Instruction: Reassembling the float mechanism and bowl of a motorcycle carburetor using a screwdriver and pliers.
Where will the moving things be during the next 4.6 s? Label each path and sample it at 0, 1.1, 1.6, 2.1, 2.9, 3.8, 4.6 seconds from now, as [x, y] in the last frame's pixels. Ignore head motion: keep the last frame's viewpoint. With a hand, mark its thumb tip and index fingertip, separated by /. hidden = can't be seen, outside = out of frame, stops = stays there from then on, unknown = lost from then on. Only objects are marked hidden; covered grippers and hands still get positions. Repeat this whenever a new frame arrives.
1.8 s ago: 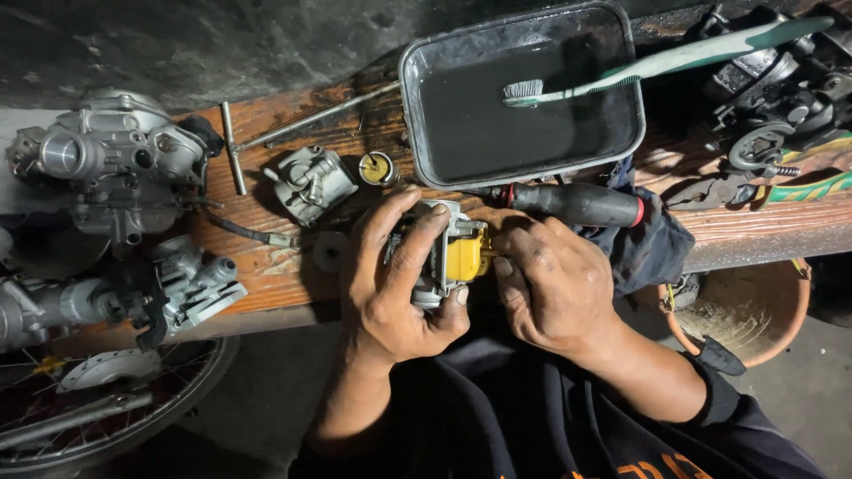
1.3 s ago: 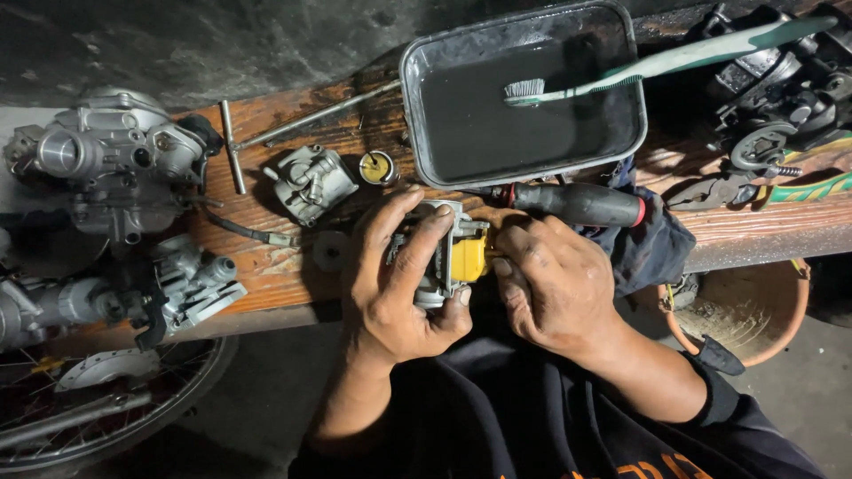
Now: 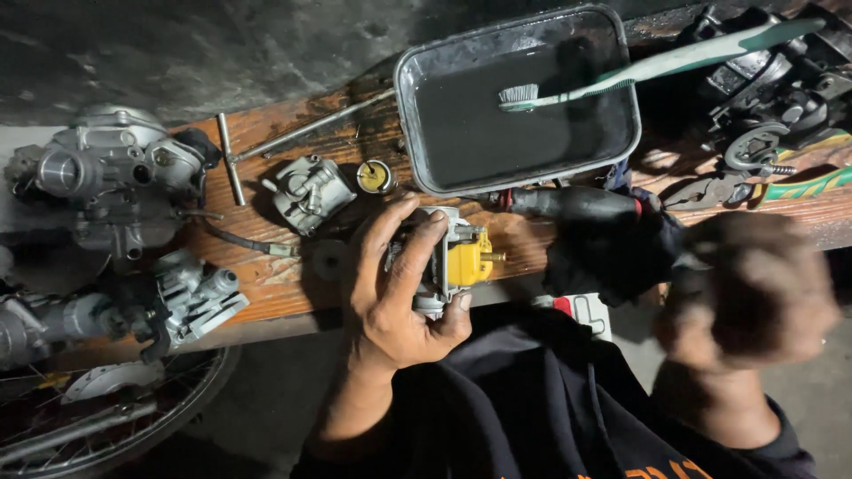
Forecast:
carburetor body with yellow float: [447, 262] [460, 265] [458, 267] [471, 275] [464, 283] [453, 288] [456, 294]
pliers with green and yellow handles: [754, 189] [789, 206] [830, 250] [812, 268] [571, 277] [549, 269] [551, 274]
small brass jet: [495, 257] [506, 264] [502, 266] [485, 284] [489, 288] stops
left hand: [462, 294]/[437, 219] [487, 290]/[452, 224] [485, 299]/[445, 227] [514, 352]/[427, 236] [497, 359]/[430, 235] [473, 362]/[428, 234] [469, 372]/[433, 235]
right hand: [699, 280]/[730, 264] [804, 223]/[819, 208] outside [753, 327]/[736, 315] [619, 281]/[597, 252] [600, 268]/[565, 240] [596, 261]/[584, 249]

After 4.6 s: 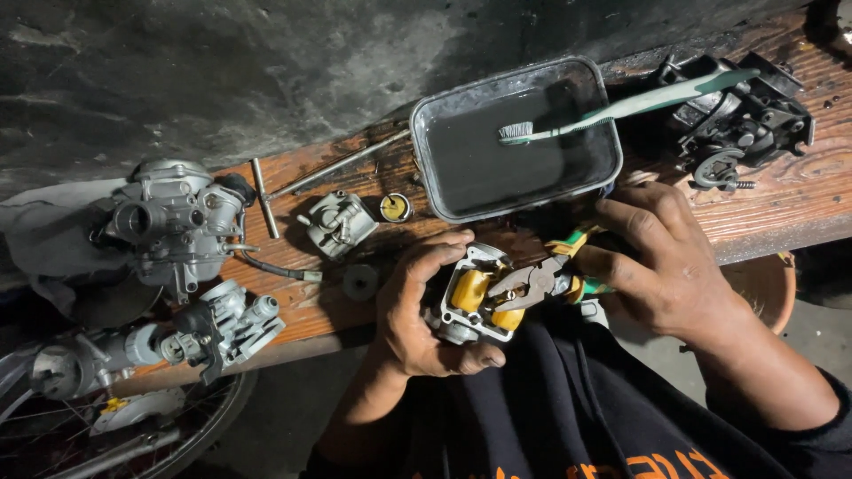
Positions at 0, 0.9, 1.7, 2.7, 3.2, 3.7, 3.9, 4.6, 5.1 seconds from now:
left hand: [496, 363]/[456, 248] [506, 359]/[468, 250] stops
right hand: [596, 263]/[585, 252] [581, 274]/[576, 224] [591, 276]/[579, 230] [590, 272]/[580, 228] [591, 274]/[607, 241] [588, 277]/[601, 236] [578, 280]/[588, 228] [588, 280]/[601, 237] [581, 277]/[597, 234]

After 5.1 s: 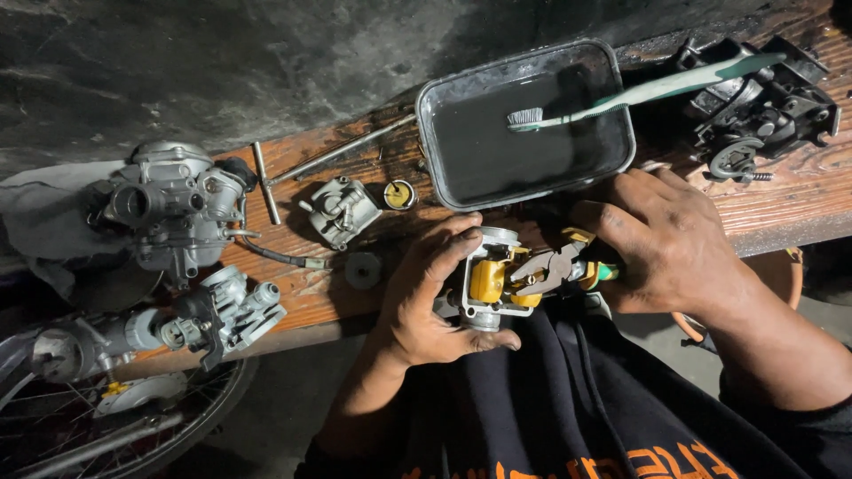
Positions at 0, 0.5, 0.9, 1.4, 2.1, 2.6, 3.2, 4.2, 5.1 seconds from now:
pliers with green and yellow handles: [570, 265] [572, 269] [570, 267] [570, 269] [568, 262] [565, 261] [568, 266] [572, 285] [597, 267]
left hand: [517, 349]/[475, 239] [517, 353]/[479, 242] [517, 351]/[475, 241] [517, 353]/[480, 242] [517, 349]/[476, 239] [518, 346]/[472, 239] [521, 350]/[472, 242] [526, 353]/[472, 255] [532, 338]/[476, 248]
right hand: [588, 270]/[606, 225] [606, 264]/[592, 218] [592, 275]/[601, 222] [604, 269]/[597, 221] [588, 263]/[601, 224] [588, 246]/[585, 216] [606, 274]/[590, 206] [624, 281]/[579, 194] [649, 276]/[624, 223]

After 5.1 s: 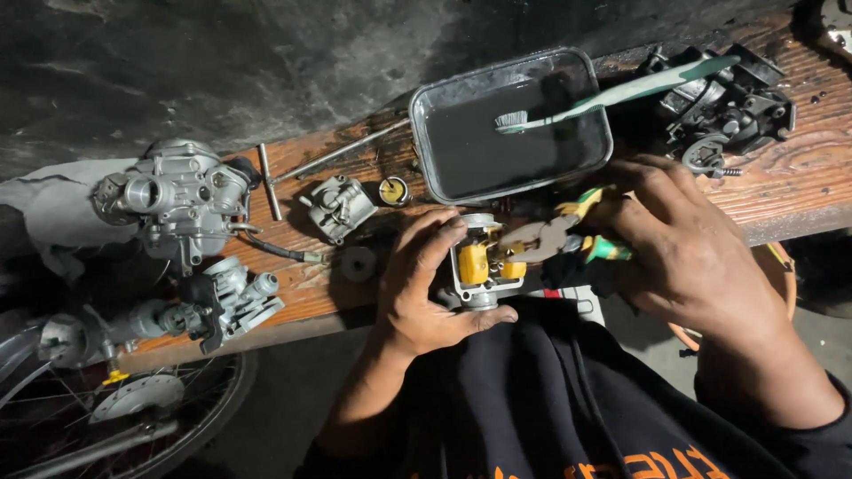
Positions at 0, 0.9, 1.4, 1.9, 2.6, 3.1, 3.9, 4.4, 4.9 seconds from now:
pliers with green and yellow handles: [566, 236] [718, 196] [710, 185] [695, 178] stops
dark blue rag: [586, 270] [586, 270] [586, 270] [586, 270] [679, 201] [559, 242] [563, 244] [574, 261] [509, 242]
left hand: [515, 317]/[460, 229] [520, 308]/[466, 219] [526, 309]/[469, 219] [519, 309]/[463, 225] [521, 307]/[469, 221] [510, 304]/[467, 222] [514, 294]/[465, 217] [522, 301]/[466, 219] [495, 291]/[463, 225]
right hand: [628, 263]/[601, 211] [727, 253]/[731, 211] [701, 240]/[717, 179] [677, 235]/[700, 201] [720, 211]/[745, 209] [510, 287]/[514, 214] [531, 312]/[507, 285] [626, 307]/[613, 267] [485, 305]/[477, 262]

